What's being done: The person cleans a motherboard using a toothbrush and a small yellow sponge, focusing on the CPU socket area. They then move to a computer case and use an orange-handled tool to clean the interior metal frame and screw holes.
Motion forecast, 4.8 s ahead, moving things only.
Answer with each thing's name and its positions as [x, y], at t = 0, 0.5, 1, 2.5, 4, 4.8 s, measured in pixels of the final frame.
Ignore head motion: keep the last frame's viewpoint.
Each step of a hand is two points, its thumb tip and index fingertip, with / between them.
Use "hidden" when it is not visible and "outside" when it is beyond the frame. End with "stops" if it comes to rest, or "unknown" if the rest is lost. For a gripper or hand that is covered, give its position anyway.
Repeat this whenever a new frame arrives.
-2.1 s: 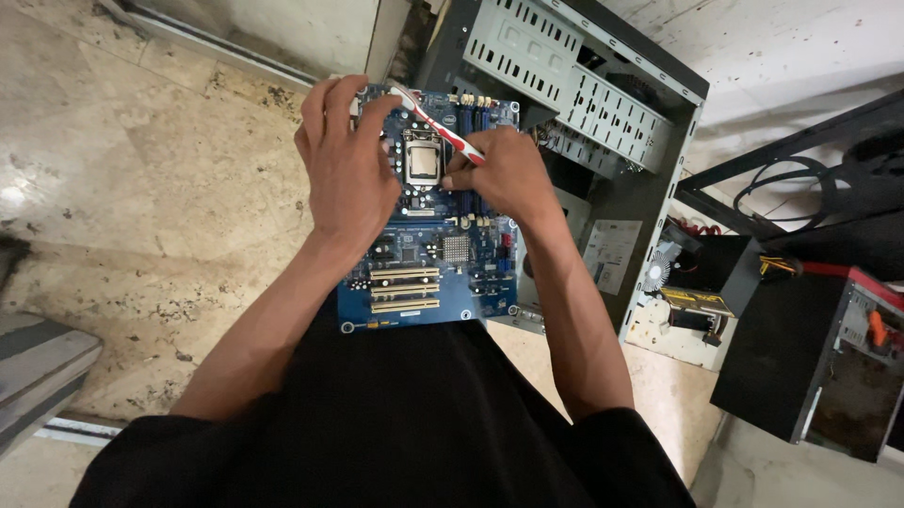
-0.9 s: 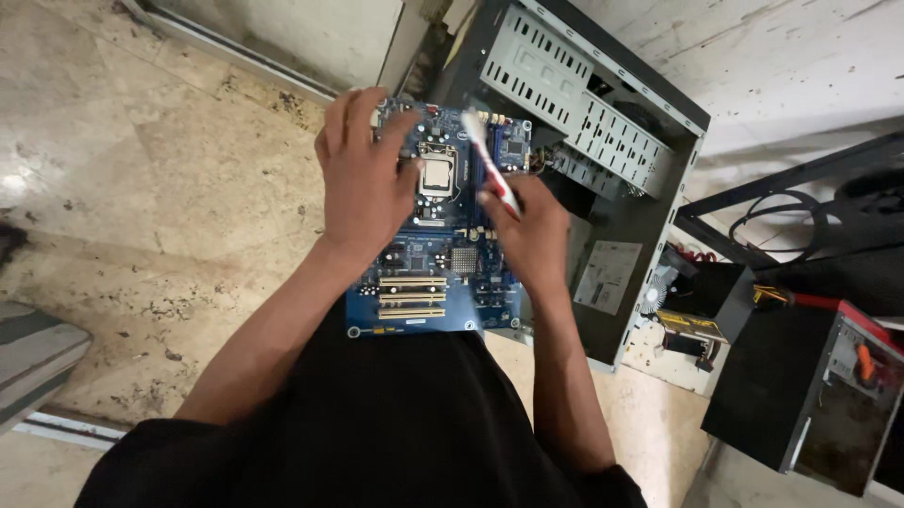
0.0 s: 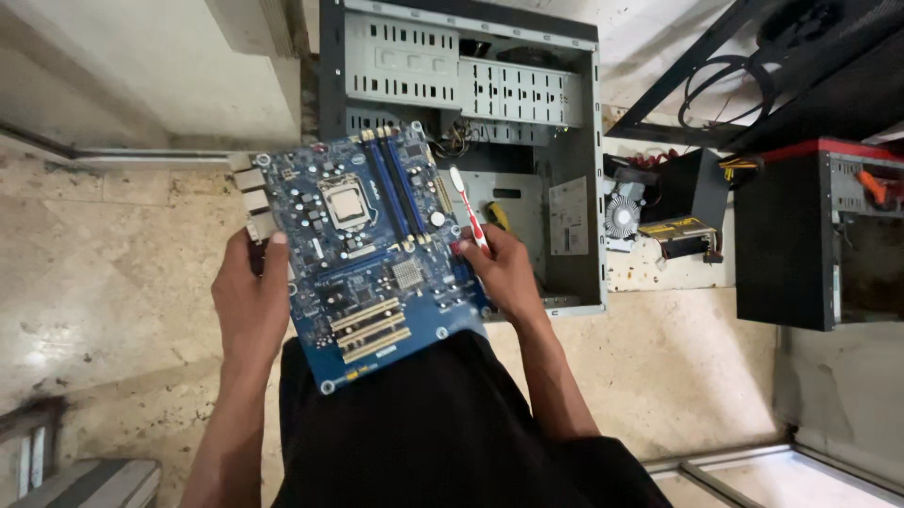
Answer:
blue motherboard: [370, 254] [471, 214] [437, 222] [410, 229] [387, 227] [387, 227]
red and white toothbrush: [472, 217] [570, 207] [533, 206] [482, 212] [695, 265] [861, 349]
left hand: [275, 232]/[264, 229] [415, 174]/[403, 173] [411, 177]/[403, 186] [354, 191]/[335, 182] [603, 241]/[607, 212] [814, 347]/[822, 338]
right hand: [462, 247]/[461, 237] [554, 238]/[555, 238] [530, 232]/[531, 230] [488, 241]/[496, 230] [681, 272]/[676, 266] [853, 357]/[846, 348]

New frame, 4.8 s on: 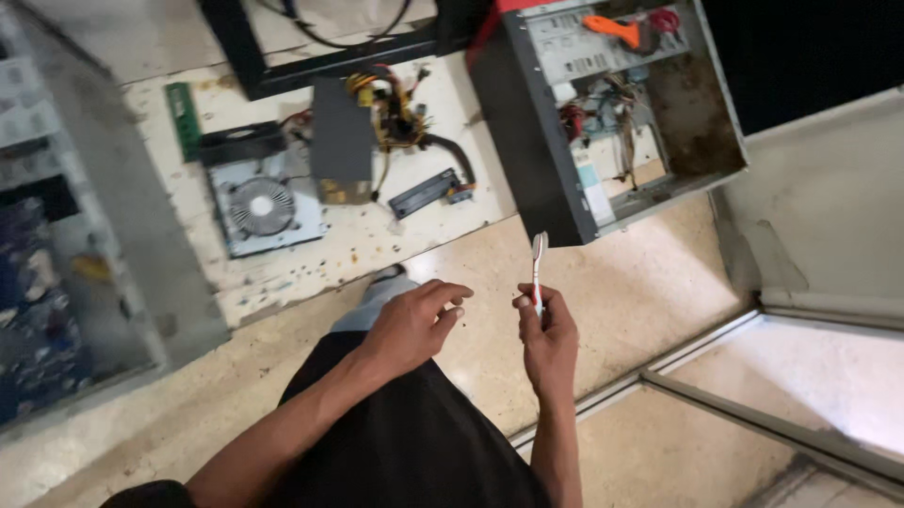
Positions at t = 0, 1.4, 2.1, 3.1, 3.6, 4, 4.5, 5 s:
red and white toothbrush: [537, 285] [769, 121] [764, 118] [778, 57] outside outside outside [640, 88]
orange-handled paintbrush: [621, 31] [621, 31] [621, 31] [619, 43] [673, 25] [590, 16] [568, 13] [623, 119]
open computer case with red trim: [621, 120] [606, 104] [609, 97] [619, 93] stops
left hand: [460, 311]/[471, 292] [584, 111]/[561, 73] [581, 100]/[552, 68] [659, 53]/[652, 36] [680, 54]/[648, 51] [549, 75]/[525, 76] [562, 70]/[535, 74] [554, 72]/[528, 76]
right hand: [525, 301]/[523, 289] [764, 132]/[770, 125] [756, 134]/[763, 138] [759, 58]/[771, 43] [694, 28]/[699, 19] [626, 32]/[630, 19] [595, 23]/[587, 17] [648, 110]/[647, 116]

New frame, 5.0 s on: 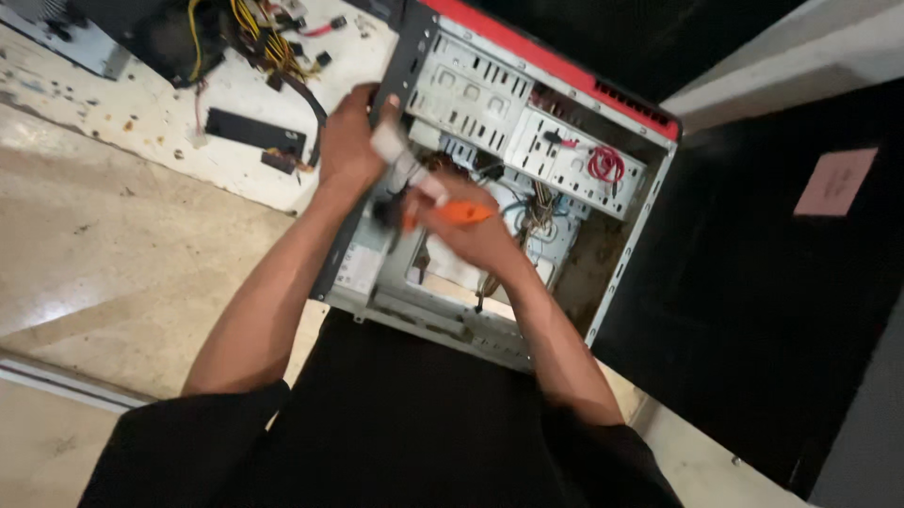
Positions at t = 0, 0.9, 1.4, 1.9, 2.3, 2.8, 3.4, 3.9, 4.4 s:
red and white toothbrush: [421, 176] [425, 257] [487, 229] [531, 39] [456, 5] [607, 45] [646, 134] [697, 195] [580, 264]
orange-handled paintbrush: [431, 212] [434, 275] [492, 247] [517, 77] [453, 62] [590, 98] [609, 173] [668, 225] [586, 293]
right hand: [412, 207]/[407, 214] [418, 288]/[418, 289] [484, 253]/[481, 227] [498, 93]/[508, 72] [437, 65]/[442, 61] [583, 96]/[596, 108] [600, 171]/[602, 166] [666, 212]/[675, 214] [581, 296]/[594, 295]

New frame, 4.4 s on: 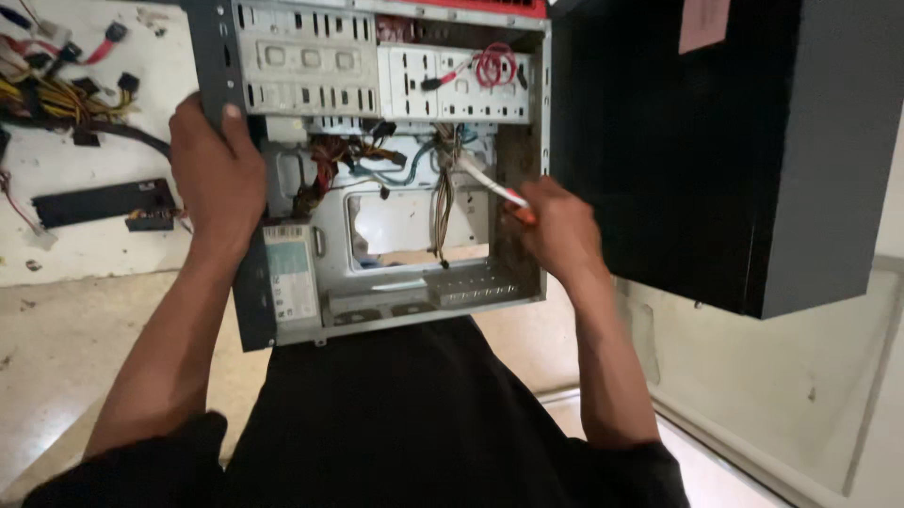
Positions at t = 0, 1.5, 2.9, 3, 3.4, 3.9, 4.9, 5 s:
red and white toothbrush: [501, 190] [483, 220] outside outside outside [626, 62] [566, 238] [559, 234]
orange-handled paintbrush: [520, 214] [474, 254] [363, 49] [382, 2] outside [560, 105] [496, 59] [488, 53]
left hand: [232, 115]/[207, 91] [215, 137]/[210, 131] [203, 127]/[200, 117] [208, 130]/[203, 122] [207, 123]/[200, 116] [206, 126]/[179, 98] [488, 83]/[493, 59] [485, 84]/[492, 57]
right hand: [515, 220]/[526, 214] [475, 255]/[465, 243] [351, 28]/[360, 44] outside outside [574, 92]/[566, 107] [562, 261]/[557, 246] [567, 260]/[558, 239]

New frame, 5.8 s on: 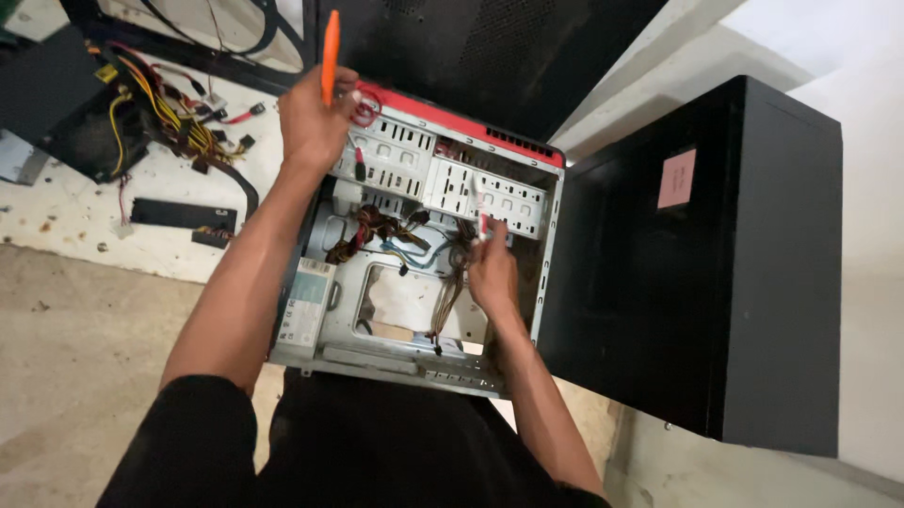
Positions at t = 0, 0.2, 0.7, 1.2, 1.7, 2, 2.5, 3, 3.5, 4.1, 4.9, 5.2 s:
red and white toothbrush: [483, 222] [468, 226] [460, 231] [532, 221] [455, 211] [442, 203] [442, 170] [419, 161] [488, 161] [520, 228] [463, 215] [452, 217]
orange-handled paintbrush: [329, 73] [331, 79] [324, 84] [321, 83] [312, 79] [310, 76] [315, 77] [317, 77] stops
left hand: [356, 95]/[355, 80] [344, 92]/[335, 84] [326, 91]/[319, 84] [321, 96]/[317, 99] [315, 95]/[306, 103] [314, 95]/[309, 102] [319, 95]/[309, 101] [321, 94]/[314, 98] [325, 101]/[321, 96] [324, 103]/[322, 95] stops
right hand: [479, 244]/[484, 224] [475, 241]/[471, 218] [466, 252]/[461, 216] [515, 251]/[537, 211] [461, 232]/[458, 198] [456, 228]/[449, 190] [453, 199]/[447, 165] [432, 189]/[422, 150] [490, 200]/[488, 150] [504, 266]/[531, 220] [471, 252]/[466, 205] [467, 252]/[451, 209]

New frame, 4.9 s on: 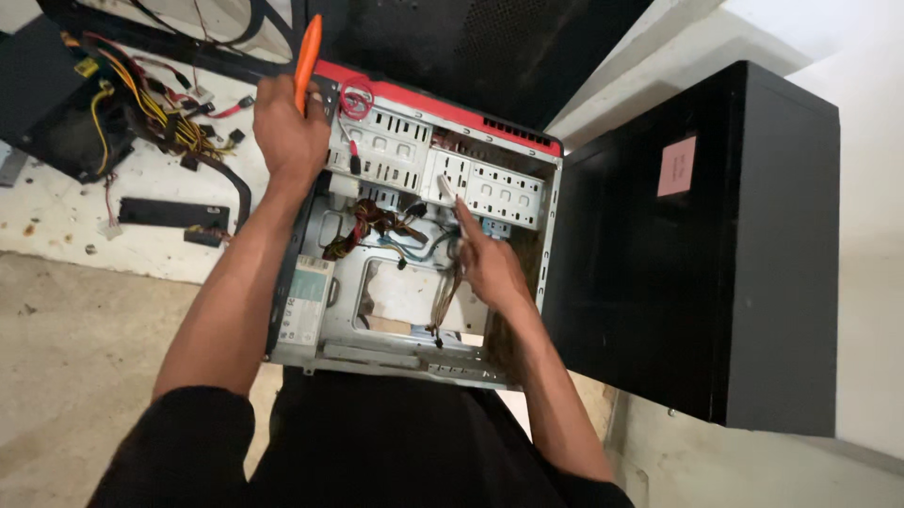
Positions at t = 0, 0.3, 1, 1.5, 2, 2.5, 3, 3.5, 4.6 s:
red and white toothbrush: [459, 209] [448, 211] [540, 232] [494, 207] [444, 212] [429, 212] [420, 192] [402, 151] [372, 134]
right hand: [468, 246]/[462, 199] [464, 247]/[447, 204] [518, 265]/[544, 229] [482, 252]/[500, 201] [462, 261]/[444, 202] [444, 247]/[428, 202] [444, 210]/[422, 181] [422, 175]/[400, 148] [402, 183]/[376, 124]

